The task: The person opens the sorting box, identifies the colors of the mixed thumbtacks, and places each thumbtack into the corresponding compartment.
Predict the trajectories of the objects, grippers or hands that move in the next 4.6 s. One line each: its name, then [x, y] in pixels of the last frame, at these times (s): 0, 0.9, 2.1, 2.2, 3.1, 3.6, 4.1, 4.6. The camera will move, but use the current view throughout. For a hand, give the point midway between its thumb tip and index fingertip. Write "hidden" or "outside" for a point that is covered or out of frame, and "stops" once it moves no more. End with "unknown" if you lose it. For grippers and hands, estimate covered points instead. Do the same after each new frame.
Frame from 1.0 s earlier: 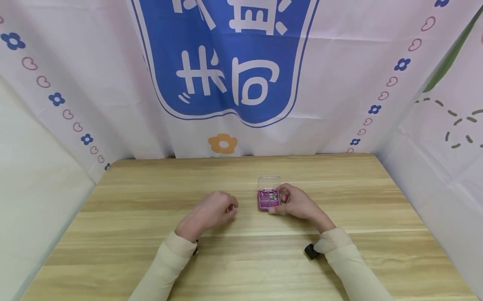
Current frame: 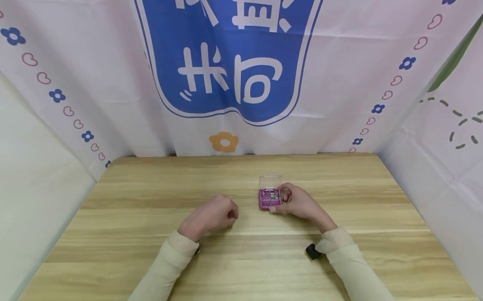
left hand: [228, 219] [230, 207] [251, 197] [254, 198] [267, 199] [266, 199] [264, 200] [250, 194]

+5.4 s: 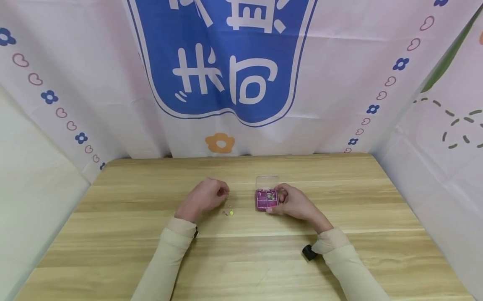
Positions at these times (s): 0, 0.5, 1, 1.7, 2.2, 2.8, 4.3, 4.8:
pink thumbtack: hidden hidden hidden [230, 198] [250, 191] hidden [261, 194] [261, 194]
left hand: [222, 195] [223, 199] [221, 199] [225, 194] [244, 190] [254, 195] [224, 205] [223, 205]

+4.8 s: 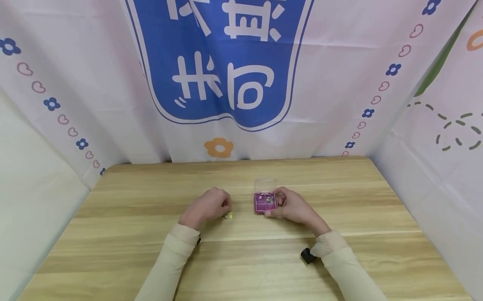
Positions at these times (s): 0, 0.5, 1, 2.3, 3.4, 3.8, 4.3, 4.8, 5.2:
pink thumbtack: hidden [230, 205] [239, 198] [262, 197] stops
pink thumbtack: [222, 216] [222, 216] [222, 216] [222, 216] [222, 216] [223, 216] [221, 210] [232, 202] [246, 202]
left hand: [222, 209] [224, 203] [233, 197] [256, 195] [215, 211] [216, 216] [214, 212] [227, 204] [239, 203]

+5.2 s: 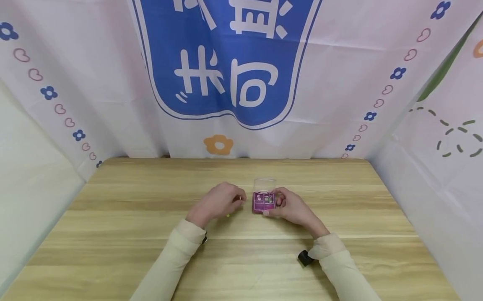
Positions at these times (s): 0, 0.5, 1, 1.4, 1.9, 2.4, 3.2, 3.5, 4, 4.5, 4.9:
pink thumbtack: [244, 201] [254, 195] hidden hidden hidden hidden hidden hidden hidden hidden hidden
pink thumbtack: hidden hidden hidden hidden hidden hidden hidden hidden hidden [226, 204] [240, 202]
left hand: [238, 201] [247, 197] [253, 196] [253, 196] [254, 194] [248, 196] [215, 214] [217, 215] [209, 211] [217, 204] [230, 204]

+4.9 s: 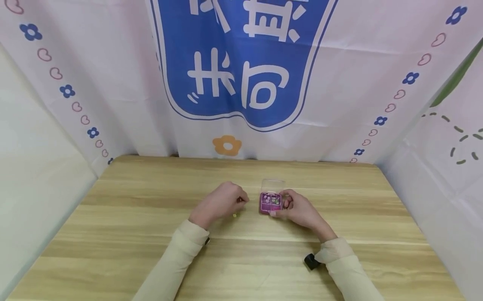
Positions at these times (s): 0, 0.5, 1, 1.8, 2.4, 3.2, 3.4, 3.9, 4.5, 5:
pink thumbtack: [248, 202] [258, 194] hidden hidden hidden hidden hidden hidden hidden hidden
yellow thumbtack: [235, 213] [235, 213] [235, 213] [235, 213] [235, 213] [235, 213] [235, 213] [235, 212] [234, 208] [247, 199]
left hand: [238, 204] [250, 194] [260, 195] [261, 196] [258, 196] [227, 212] [227, 213] [226, 213] [225, 208] [237, 201]

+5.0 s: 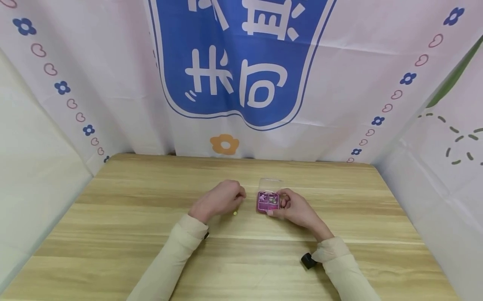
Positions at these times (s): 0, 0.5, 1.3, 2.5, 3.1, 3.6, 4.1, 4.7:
yellow thumbtack: [244, 198] hidden hidden [262, 208] stops
yellow thumbtack: [235, 213] [235, 213] hidden hidden hidden hidden [251, 200] hidden
left hand: [235, 200] [256, 201] [259, 201] [246, 204] [228, 212] [229, 208] [243, 203] [258, 199]

